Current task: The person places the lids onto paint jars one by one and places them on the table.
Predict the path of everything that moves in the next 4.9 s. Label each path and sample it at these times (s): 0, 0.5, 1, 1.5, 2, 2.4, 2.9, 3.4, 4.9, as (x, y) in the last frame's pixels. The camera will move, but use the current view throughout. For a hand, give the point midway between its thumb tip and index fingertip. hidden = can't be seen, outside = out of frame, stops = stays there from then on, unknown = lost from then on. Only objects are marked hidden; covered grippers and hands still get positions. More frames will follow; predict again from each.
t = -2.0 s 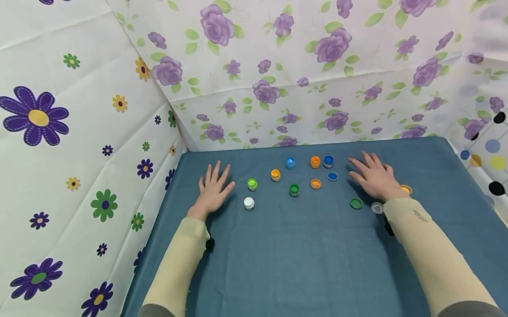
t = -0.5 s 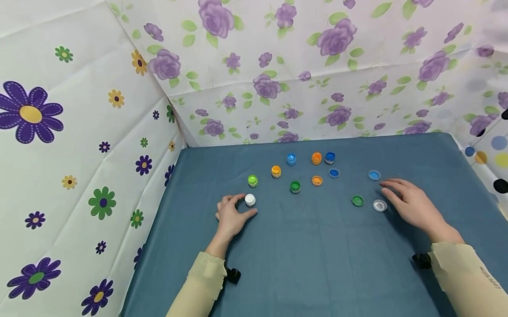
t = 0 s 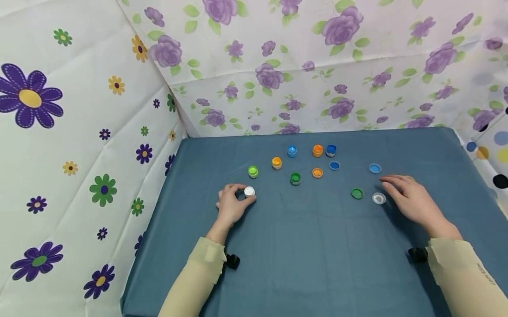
white paint jar: (249, 192) (245, 190) (251, 186) (257, 185) (260, 186) (267, 184) (285, 188) (297, 187) (297, 193)
white jar lid: (379, 198) (379, 198) (379, 198) (380, 199) (381, 200) (369, 192) (351, 181) (342, 182) (307, 190)
left hand: (248, 191) (246, 189) (252, 185) (256, 183) (257, 183) (264, 184) (282, 185) (292, 184) (293, 187)
right hand: (375, 181) (372, 185) (370, 193) (367, 197) (367, 197) (366, 184) (342, 178) (332, 179) (303, 191)

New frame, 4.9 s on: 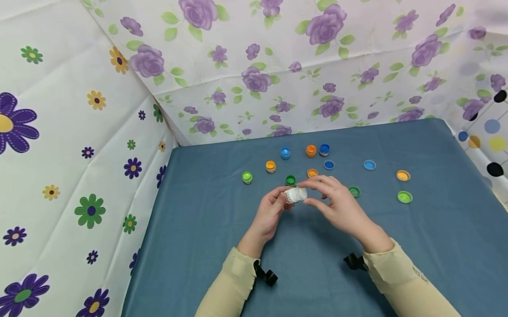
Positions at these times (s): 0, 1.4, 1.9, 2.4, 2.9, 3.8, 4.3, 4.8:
white paint jar: (291, 196) (298, 203) (295, 199) (297, 201) (298, 202) (299, 205) stops
white jar lid: (301, 194) (306, 201) (300, 197) (303, 199) (303, 200) (306, 201) (304, 202) (308, 204)
left hand: (287, 191) (295, 198) (290, 195) (292, 197) (293, 198) (298, 202) (299, 206) (301, 208)
right hand: (297, 194) (306, 202) (296, 194) (297, 199) (307, 198) (302, 204) stops

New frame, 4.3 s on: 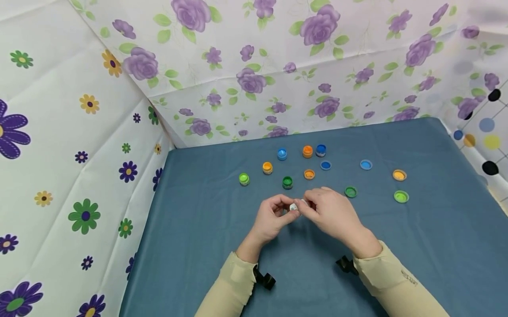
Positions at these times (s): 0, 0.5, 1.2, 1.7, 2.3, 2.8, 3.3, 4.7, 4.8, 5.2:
white paint jar: (294, 208) (296, 210) (270, 204) (232, 208) (227, 212) stops
white jar lid: (300, 203) (304, 205) (270, 201) (232, 206) (226, 210) stops
left hand: (295, 207) (298, 209) (271, 202) (233, 206) (226, 210) (226, 211) (224, 205) (285, 183) stops
right hand: (298, 207) (298, 209) (304, 203) (326, 203) (340, 204) (340, 206) (348, 205) (341, 196) stops

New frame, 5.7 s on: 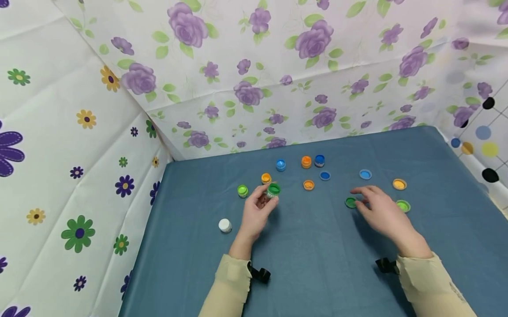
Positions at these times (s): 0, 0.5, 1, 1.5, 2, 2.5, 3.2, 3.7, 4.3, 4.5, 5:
dark green paint jar: (273, 190) (273, 195) (273, 198) (279, 198) (286, 203) (287, 202) (287, 205) (289, 207) stops
dark green jar lid: (351, 203) (350, 203) (352, 202) (337, 178) (309, 191) (299, 199) (295, 202) stops
left hand: (273, 190) (272, 196) (271, 197) (275, 197) (281, 201) (283, 200) (284, 202) (288, 205) (290, 204) (287, 201) (290, 205)
right hand: (344, 196) (340, 201) (342, 200) (331, 177) (300, 189) (293, 197) (290, 202) (289, 204) (298, 196) (290, 197) (291, 204)

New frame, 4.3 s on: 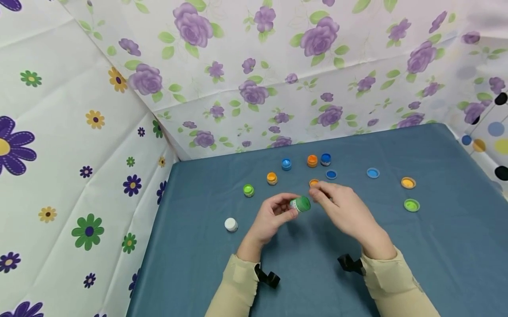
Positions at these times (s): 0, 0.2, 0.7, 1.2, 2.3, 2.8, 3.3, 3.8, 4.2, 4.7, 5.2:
dark green paint jar: (298, 206) (296, 204) (298, 204) (300, 209) (296, 203) (295, 208) (267, 209) (241, 217) (240, 221) stops
dark green jar lid: (303, 203) (300, 201) (303, 202) (304, 205) (301, 201) (297, 206) (268, 207) (241, 216) (240, 220) stops
left hand: (296, 203) (293, 199) (296, 204) (299, 207) (294, 201) (296, 204) (269, 207) (244, 217) (243, 221) (243, 222) (239, 201)
right hand: (304, 195) (296, 196) (297, 203) (304, 207) (295, 199) (294, 204) (323, 194) (353, 201) (357, 203) (357, 204) (369, 217)

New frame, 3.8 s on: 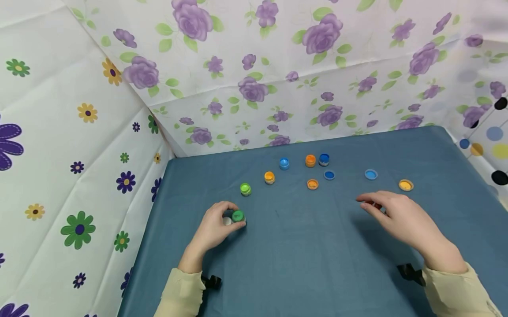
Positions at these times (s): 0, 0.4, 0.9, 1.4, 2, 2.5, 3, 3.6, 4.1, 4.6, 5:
lime green paint jar: (245, 189) (245, 189) (245, 189) (245, 189) (245, 189) (244, 189) (253, 179) (268, 182) (276, 186) (280, 189) (286, 194)
lime green jar lid: (409, 207) (409, 207) (409, 207) (409, 207) (409, 207) (409, 207) (409, 207) (406, 204) (409, 208) (371, 195) (336, 187)
left hand: (241, 216) (239, 221) (240, 222) (236, 200) (241, 190) (244, 189) (256, 180) (268, 183) (274, 186) (276, 189) (282, 194)
right hand: (352, 203) (356, 205) (355, 206) (367, 219) (391, 228) (393, 216) (402, 203) (398, 205) (399, 205) (360, 192) (325, 185)

